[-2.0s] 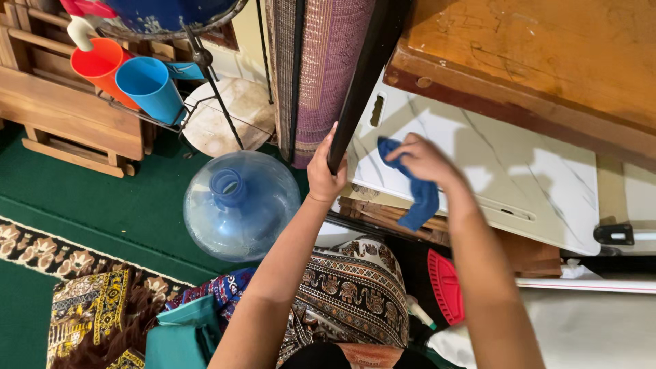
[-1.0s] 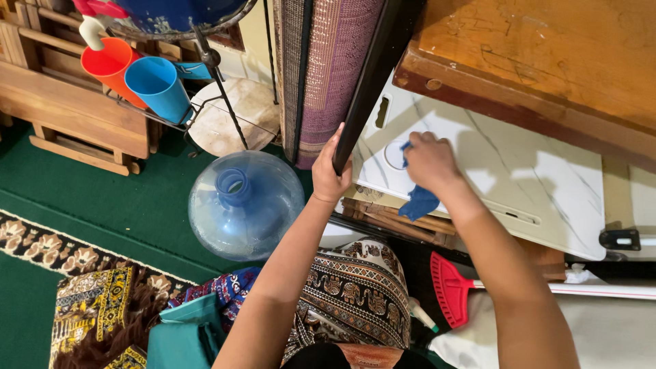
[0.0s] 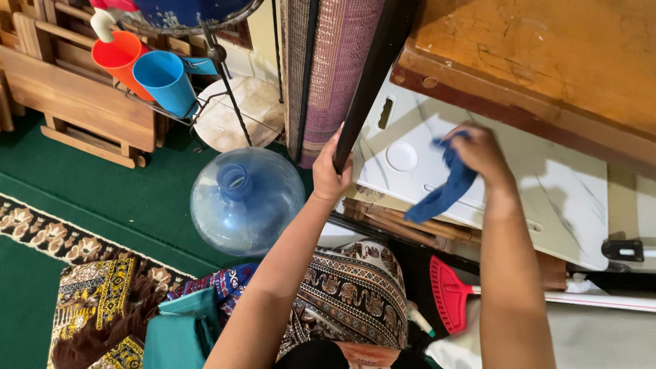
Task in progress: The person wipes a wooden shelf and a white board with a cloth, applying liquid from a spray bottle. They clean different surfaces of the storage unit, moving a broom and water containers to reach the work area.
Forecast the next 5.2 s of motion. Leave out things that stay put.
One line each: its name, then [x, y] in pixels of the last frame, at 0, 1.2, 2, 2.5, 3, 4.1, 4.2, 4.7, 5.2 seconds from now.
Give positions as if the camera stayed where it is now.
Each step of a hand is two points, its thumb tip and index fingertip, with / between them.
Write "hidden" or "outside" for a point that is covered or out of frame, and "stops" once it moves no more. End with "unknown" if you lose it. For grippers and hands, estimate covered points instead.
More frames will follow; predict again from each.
blue cloth: [451, 179] [394, 171] [490, 242] [502, 193] [552, 225] [549, 226] [548, 234] [552, 275] [488, 255]
left hand: [349, 153]/[337, 133] [349, 153]/[336, 134] [349, 167]/[330, 147] [424, 179]/[425, 154] [424, 175]/[426, 149] [424, 174]/[428, 150] [423, 174]/[426, 151] [424, 171]/[427, 147] [429, 196]/[426, 147]
right hand: [448, 146]/[445, 141] [419, 142]/[412, 128] [521, 236]/[522, 224] [466, 171]/[473, 157] [520, 198]/[532, 184] [548, 230]/[560, 212] [558, 231]/[569, 213] [592, 273]/[607, 261] [536, 254]/[544, 238]

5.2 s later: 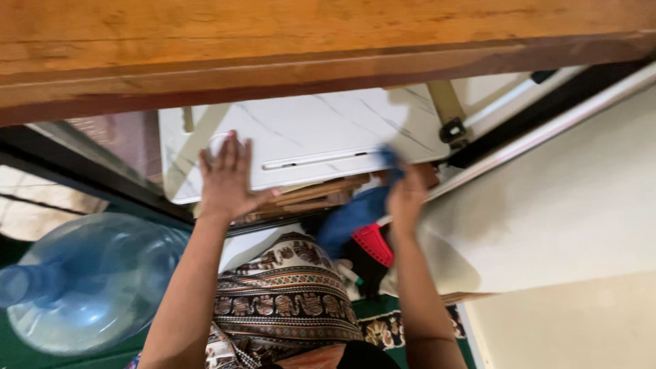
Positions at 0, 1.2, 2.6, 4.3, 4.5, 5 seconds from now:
blue cloth: [364, 205] [269, 174] [215, 179] [298, 199] [325, 210] [348, 229]
left hand: [273, 182]/[243, 137] [161, 192]/[128, 186] [127, 178]/[62, 162] [129, 176]/[72, 163] [127, 181]/[72, 167] [244, 236]/[220, 218]
right hand: [400, 182]/[398, 164] [287, 200]/[270, 173] [214, 199]/[195, 186] [277, 203]/[267, 179] [346, 186]/[342, 162] [367, 201]/[363, 184]

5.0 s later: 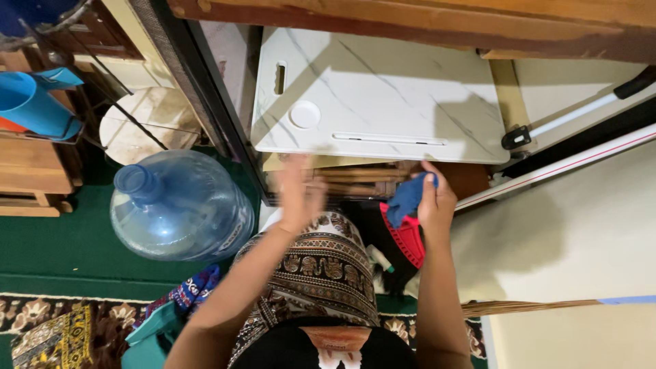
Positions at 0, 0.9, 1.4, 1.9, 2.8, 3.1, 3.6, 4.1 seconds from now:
blue cloth: [409, 197] [359, 171] [384, 128] [388, 125] [373, 139] [425, 139] [389, 136] [305, 141]
left hand: [320, 181]/[309, 157] [326, 181]/[323, 145] [320, 127]/[308, 104] [324, 128]/[314, 103] [318, 123]/[309, 100] [316, 127]/[307, 103] [273, 145]/[270, 130] [248, 121]/[220, 103]
right hand: [433, 173]/[431, 159] [357, 152]/[368, 124] [366, 110]/[365, 99] [364, 115]/[370, 103] [371, 132]/[364, 122] [421, 117]/[427, 104] [387, 120]/[390, 105] [294, 114]/[286, 105]

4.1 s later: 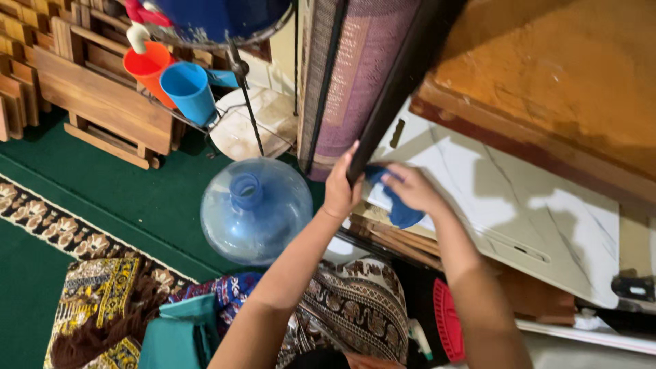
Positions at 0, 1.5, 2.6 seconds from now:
blue cloth: [397, 199] [440, 229] [439, 198]
right hand: [395, 170]/[391, 159] [433, 198]/[426, 189] [411, 180]/[411, 173]

